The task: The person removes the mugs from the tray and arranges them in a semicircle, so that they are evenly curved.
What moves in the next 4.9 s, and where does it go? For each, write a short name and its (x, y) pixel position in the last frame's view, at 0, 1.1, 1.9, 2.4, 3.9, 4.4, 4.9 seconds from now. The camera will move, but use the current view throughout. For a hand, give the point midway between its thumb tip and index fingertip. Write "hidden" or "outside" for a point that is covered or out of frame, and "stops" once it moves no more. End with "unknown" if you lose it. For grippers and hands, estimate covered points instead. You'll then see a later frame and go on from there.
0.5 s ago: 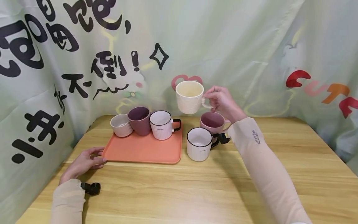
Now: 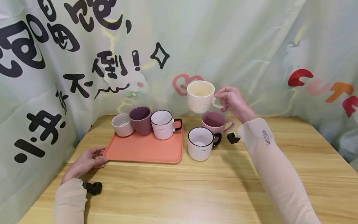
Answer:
cream mug with ring handle: (201, 96) (227, 96) (233, 102) (234, 106) (229, 116) stops
right hand: (219, 95) (246, 96) (252, 103) (253, 107) (245, 120) (244, 118) (244, 117)

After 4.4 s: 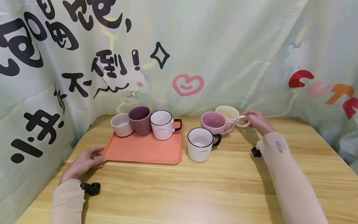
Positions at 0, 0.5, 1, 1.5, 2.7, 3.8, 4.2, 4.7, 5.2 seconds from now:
right hand: (244, 118) (244, 117) (244, 118) (248, 108) (238, 92) (214, 90) (205, 92) (196, 96) (190, 100)

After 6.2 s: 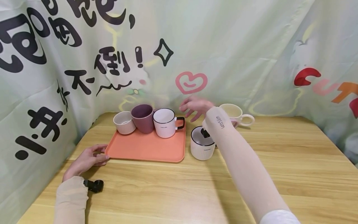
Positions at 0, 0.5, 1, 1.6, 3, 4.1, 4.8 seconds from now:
white mug with black rim and handle: (165, 123) (165, 123) (166, 122) (168, 118) (182, 101) (204, 96) (220, 95)
right hand: (183, 109) (179, 116) (179, 117) (181, 114) (197, 98) (221, 95) (238, 95)

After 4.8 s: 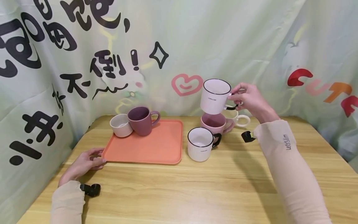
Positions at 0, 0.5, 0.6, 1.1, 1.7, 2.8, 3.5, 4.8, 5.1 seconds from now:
white mug with black rim and handle: (215, 96) (223, 98) (225, 99) (230, 99) (240, 98) (251, 99) (254, 102) (250, 117) (250, 118)
right hand: (233, 96) (241, 98) (243, 99) (249, 98) (257, 98) (267, 100) (271, 104) (263, 120) (263, 121)

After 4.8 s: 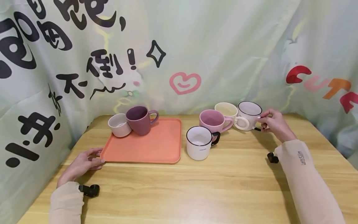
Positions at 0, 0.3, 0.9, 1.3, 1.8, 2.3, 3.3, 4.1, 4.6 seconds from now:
right hand: (262, 118) (262, 119) (261, 120) (264, 117) (270, 104) (263, 96) (227, 89) (204, 92) (194, 94)

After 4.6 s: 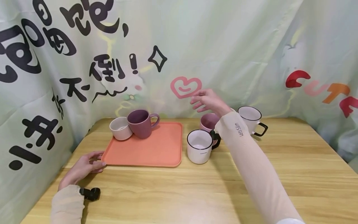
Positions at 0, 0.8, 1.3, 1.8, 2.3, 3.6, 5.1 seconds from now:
dark purple mug: (140, 124) (140, 124) (140, 124) (140, 124) (140, 124) (140, 124) (143, 108)
right hand: (194, 98) (179, 101) (171, 104) (163, 109) (160, 110) (152, 122) (156, 104)

